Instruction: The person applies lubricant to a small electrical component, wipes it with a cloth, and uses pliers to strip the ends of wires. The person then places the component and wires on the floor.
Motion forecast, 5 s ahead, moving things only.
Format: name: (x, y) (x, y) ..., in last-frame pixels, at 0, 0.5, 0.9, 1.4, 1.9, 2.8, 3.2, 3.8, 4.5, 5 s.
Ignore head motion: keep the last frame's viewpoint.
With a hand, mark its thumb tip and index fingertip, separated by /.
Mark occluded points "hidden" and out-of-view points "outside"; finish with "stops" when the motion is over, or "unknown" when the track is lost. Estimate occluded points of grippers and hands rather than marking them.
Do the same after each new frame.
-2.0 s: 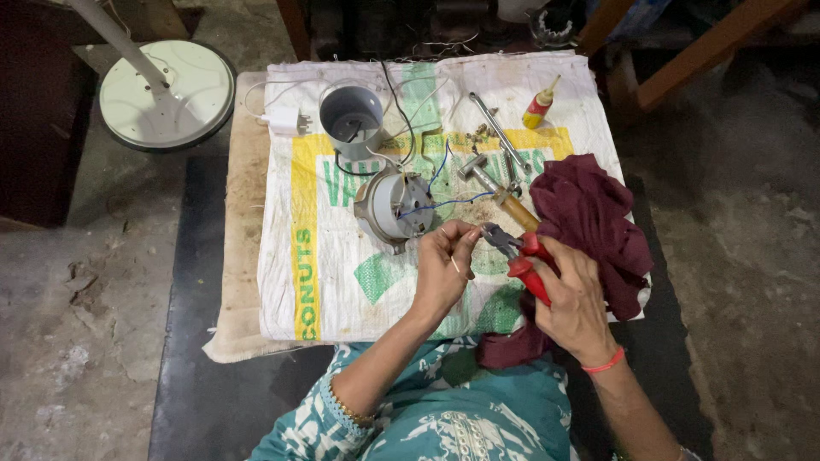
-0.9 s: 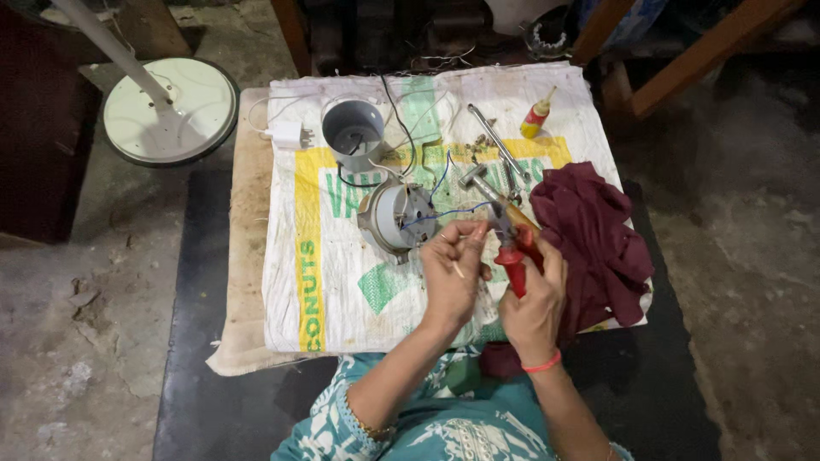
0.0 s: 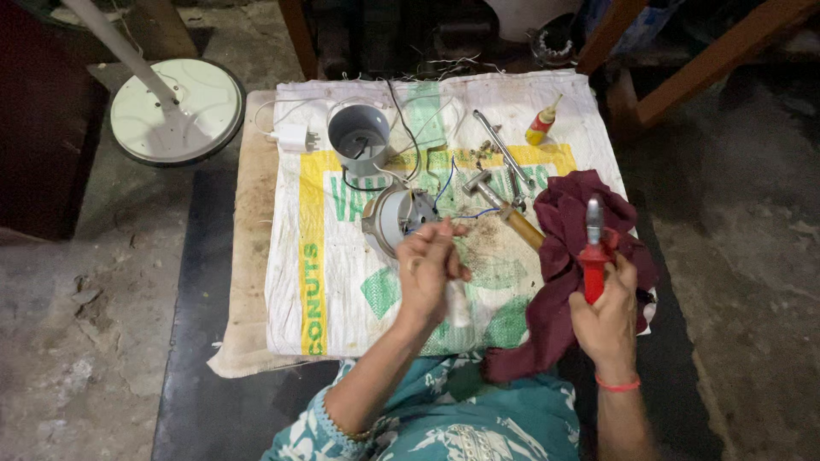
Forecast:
red-handled pliers: (593, 252) (517, 265) (518, 268) (516, 267) (512, 277) (505, 254) (525, 264) (528, 306) (571, 266) (538, 255)
white capacitor with wires: (459, 305) hidden hidden hidden hidden hidden hidden hidden (450, 288) hidden
left hand: (447, 222)/(462, 229) (461, 236)/(466, 234) (461, 238)/(465, 236) (468, 247)/(472, 242) (476, 254)/(485, 253) (478, 235)/(480, 228) (475, 257)/(483, 252) (445, 302)/(457, 293) (473, 223)/(476, 226) (463, 279)/(463, 282)
right hand: (577, 292)/(585, 257) (531, 316)/(544, 275) (528, 319)/(539, 277) (534, 310)/(535, 281) (513, 306)/(521, 286) (488, 273)/(486, 278) (523, 284)/(520, 272) (542, 333)/(535, 313) (542, 288)/(541, 289) (504, 264)/(523, 242)

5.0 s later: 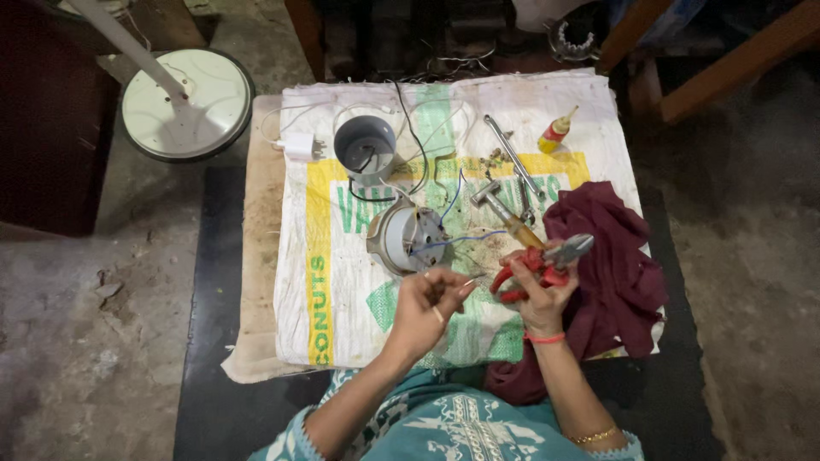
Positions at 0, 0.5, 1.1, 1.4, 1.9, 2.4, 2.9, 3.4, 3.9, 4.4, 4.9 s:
red-handled pliers: (545, 266) (522, 248) (517, 242) stops
white capacitor with wires: hidden hidden (473, 290) (476, 296) (466, 309) (470, 297) (471, 295) (464, 295) (332, 251) hidden hidden
round gray motor with wires: (409, 238) (409, 238) (409, 238) (409, 238) (415, 251) (359, 268) (111, 361) hidden hidden hidden hidden
left hand: (468, 287)/(468, 290) (474, 274)/(469, 278) (392, 246)/(353, 215) (442, 304)/(389, 196) (413, 290)/(412, 208) (381, 303)/(329, 230) (199, 303)/(95, 282) (155, 310)/(55, 279) (281, 311)/(238, 242) (189, 276)/(143, 255) (195, 239)/(158, 226)
right hand: (511, 270)/(531, 250) (504, 267)/(556, 240) (476, 287)/(482, 273) (484, 291)/(480, 271) (471, 304)/(465, 280) (474, 291)/(470, 270) (474, 289)/(470, 269) (468, 288)/(472, 268) (325, 267)/(326, 230) (432, 165)/(472, 123) (472, 189)/(496, 156)

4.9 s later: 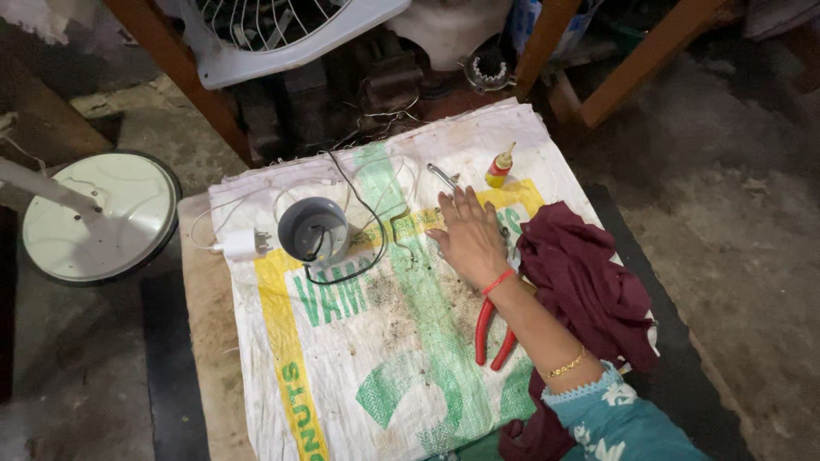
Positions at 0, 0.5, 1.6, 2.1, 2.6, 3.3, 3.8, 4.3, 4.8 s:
wooden-handled hammer: (482, 265) (482, 265) (482, 265) (469, 250) (423, 223) (471, 270) stops
gray cup-shaped housing with black cord: (313, 232) (313, 232) (313, 232) (313, 232) (313, 232) (313, 232) (345, 220) (421, 243) (436, 248)
maroon cloth: (586, 288) (586, 288) (586, 288) (586, 288) (586, 288) (586, 288) (586, 288) (586, 295) (529, 293)
left hand: (139, 377)/(89, 377) (415, 252)/(410, 234) (487, 296)/(448, 272) (461, 255)/(457, 245) (378, 222)/(378, 216) (449, 263)/(408, 238) (376, 241)/(322, 193) (440, 278)/(400, 207) (451, 268)/(420, 209)
right hand: (432, 232)/(446, 195) (491, 227)/(486, 207) (475, 250)/(482, 248) (477, 250)/(481, 245) (514, 231)/(519, 229) (499, 243)/(499, 235) (501, 248)/(501, 246) (554, 236)/(587, 209) (528, 262)/(517, 240)

